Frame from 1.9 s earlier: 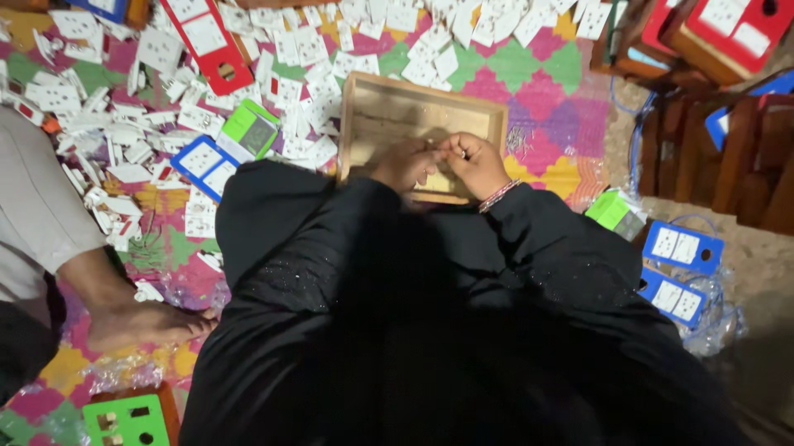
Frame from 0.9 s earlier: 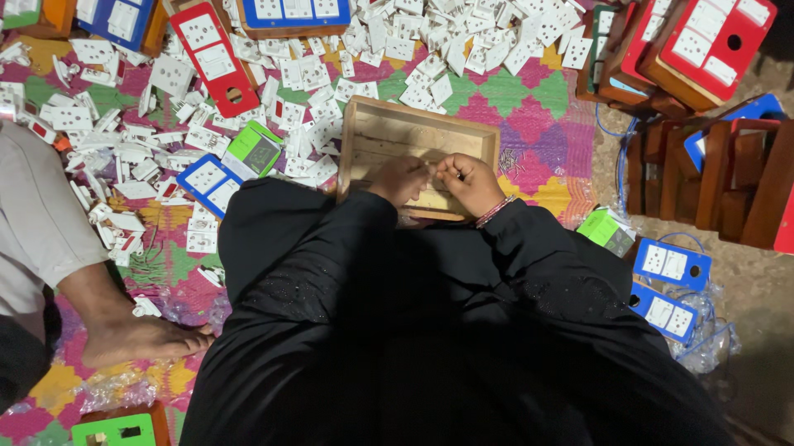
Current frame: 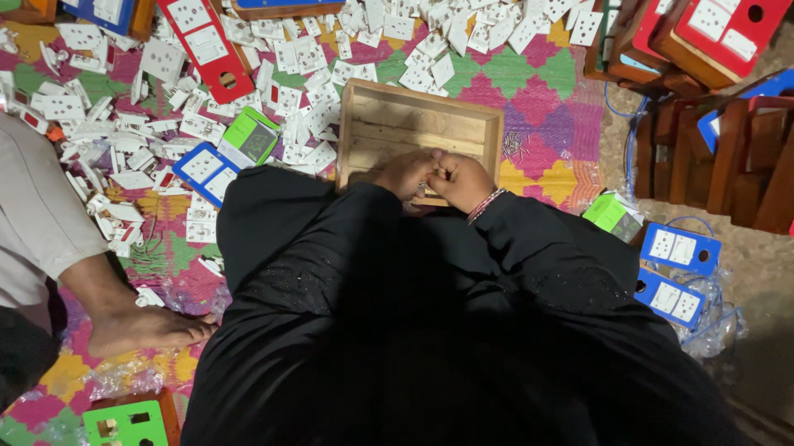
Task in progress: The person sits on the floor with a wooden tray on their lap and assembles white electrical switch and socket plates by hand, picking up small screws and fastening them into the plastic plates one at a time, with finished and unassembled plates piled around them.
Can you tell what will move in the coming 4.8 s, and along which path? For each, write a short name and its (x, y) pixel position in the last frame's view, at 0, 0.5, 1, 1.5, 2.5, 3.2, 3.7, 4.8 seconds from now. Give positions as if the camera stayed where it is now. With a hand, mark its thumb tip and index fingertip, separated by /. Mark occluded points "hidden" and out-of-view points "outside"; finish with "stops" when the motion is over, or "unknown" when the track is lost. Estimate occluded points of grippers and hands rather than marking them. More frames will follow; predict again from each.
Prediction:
right hand: (429, 179)/(447, 183) (448, 162)/(444, 163) (440, 164)/(442, 163) (443, 165)/(448, 165) (442, 166)/(448, 163) (451, 163)/(451, 160) (450, 159)/(449, 158) (444, 164)/(444, 163)

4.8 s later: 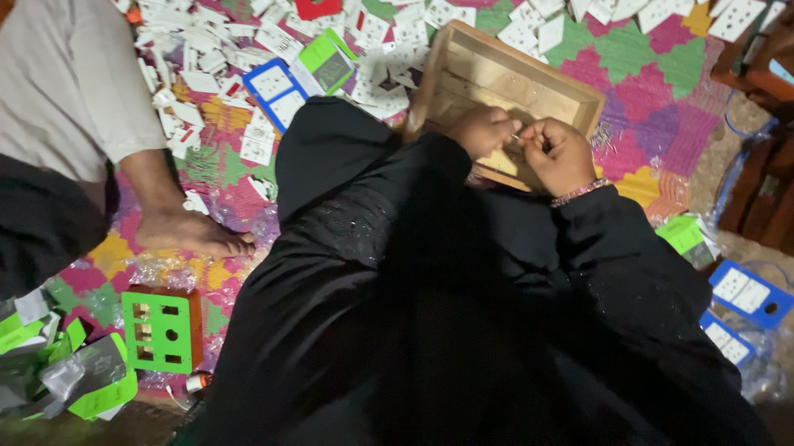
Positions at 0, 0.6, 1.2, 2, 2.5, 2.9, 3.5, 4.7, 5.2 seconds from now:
small metal screw: (517, 135) (518, 137) (519, 136) (521, 134) (536, 138) hidden hidden hidden (513, 133)
left hand: (523, 123)/(508, 139) (522, 129)/(508, 144) (526, 125)/(516, 136) (527, 124)/(513, 137) (527, 117)/(513, 136) (516, 131)/(522, 138) (495, 135)/(492, 140) (515, 127)/(516, 137) (522, 119)/(515, 132)
right hand: (528, 143)/(528, 141) (529, 141)/(531, 140) (524, 141)/(526, 138) (530, 140)/(529, 138) (548, 141)/(542, 129) (501, 153)/(506, 152) (502, 144)/(506, 139) (522, 140)/(520, 136) (523, 139)/(521, 135)

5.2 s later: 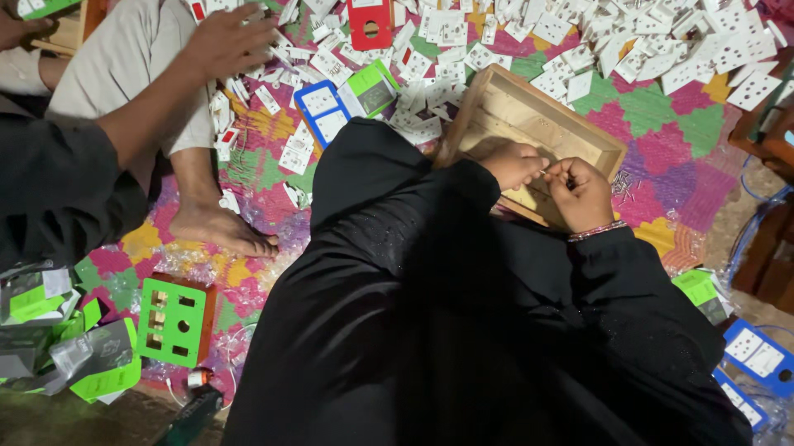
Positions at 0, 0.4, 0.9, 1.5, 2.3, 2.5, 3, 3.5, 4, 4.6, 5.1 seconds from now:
small metal screw: (543, 172) (552, 174) (552, 176) (556, 172) (552, 173) (545, 179) (546, 183) (537, 186) (538, 186) (536, 187) hidden
left hand: (554, 160)/(545, 172) (557, 173)/(544, 175) (553, 171)/(543, 173) (556, 170)/(541, 179) (551, 171)/(540, 177) (541, 177)/(535, 179) (536, 179)/(532, 175) (537, 174)/(526, 181) (539, 175)/(524, 188) (535, 173)/(517, 181) (531, 175)/(515, 185)
right hand: (553, 179)/(552, 175) (556, 179)/(556, 175) (555, 178)/(556, 176) (560, 177)/(560, 176) (559, 179)/(561, 177) (551, 184)/(553, 181) (545, 189)/(549, 188) (547, 192)/(549, 193) (548, 193)/(551, 192) (545, 195)/(550, 194) (676, 173)/(665, 172)

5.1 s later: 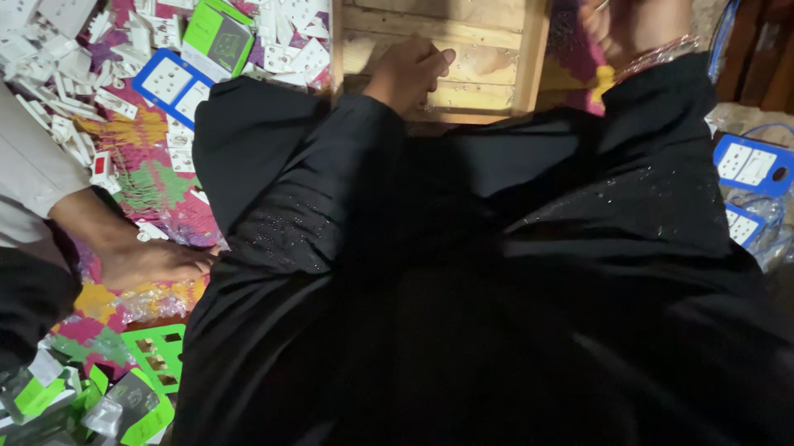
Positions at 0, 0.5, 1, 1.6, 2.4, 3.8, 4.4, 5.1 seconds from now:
left hand: (450, 55)/(438, 75) (453, 59)/(440, 78) (413, 40)/(423, 53) (412, 42)/(420, 71) (404, 52)/(406, 59) (404, 49)/(406, 64) (415, 50)/(418, 57) (425, 57)/(426, 64)
right hand: outside (586, 4)/(578, 4) (461, 40)/(457, 27) (413, 85)/(418, 81) (423, 59)/(423, 55) (429, 65)/(434, 58) (432, 65)/(434, 58) (453, 65)/(458, 55)

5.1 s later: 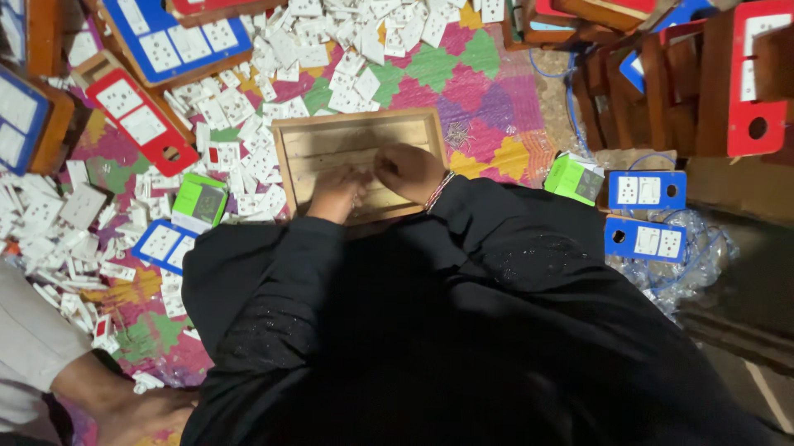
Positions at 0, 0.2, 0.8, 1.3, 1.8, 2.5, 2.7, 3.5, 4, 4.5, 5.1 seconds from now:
handful of small screws: (359, 198) (360, 197) (365, 194) (369, 191) (376, 198) hidden hidden hidden hidden hidden hidden
left hand: (362, 175)/(365, 180) (365, 175)/(366, 183) (379, 171)/(376, 179) (365, 162)/(378, 168) (372, 165)/(385, 178) (374, 173)/(373, 179) (377, 174)/(375, 178) (378, 167)/(376, 178) (371, 171)/(373, 177) (373, 168)/(376, 176) (379, 168)/(377, 175)
right hand: (380, 175)/(383, 168) (381, 170)/(383, 162) (389, 173)/(392, 171) (404, 163)/(397, 159) (382, 193)/(391, 189) (382, 178)/(394, 173) (380, 176)/(393, 172) (380, 179)/(386, 175) (383, 176)/(385, 171) stops

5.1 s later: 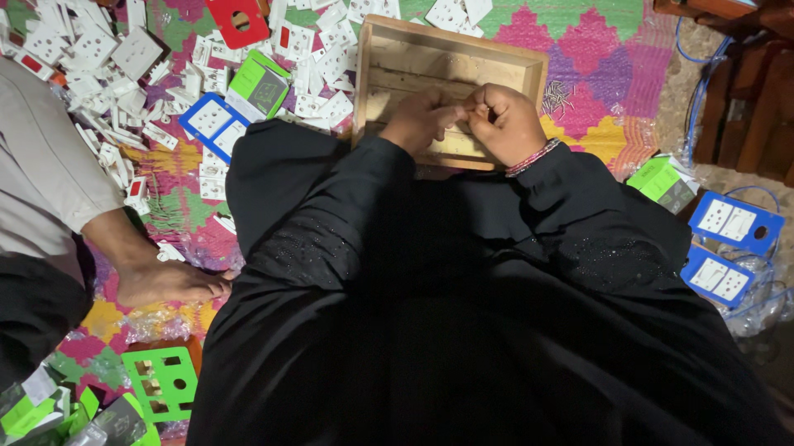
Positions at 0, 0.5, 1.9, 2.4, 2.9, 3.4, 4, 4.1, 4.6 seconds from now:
left hand: (460, 107)/(453, 115) (455, 107)/(454, 113) (419, 130)/(442, 113) (440, 118)/(447, 107) (441, 116)/(434, 127) (452, 111)/(444, 120) (455, 112)/(453, 122) (454, 101)/(448, 123) (454, 91)/(453, 112)
right hand: (466, 114)/(477, 112) (469, 115)/(477, 111) (454, 116)/(457, 110) (449, 120)/(450, 113) (452, 124)/(454, 117) (464, 121)/(467, 117) (465, 117)/(467, 115) (465, 117)/(467, 115) (477, 109)/(471, 106)

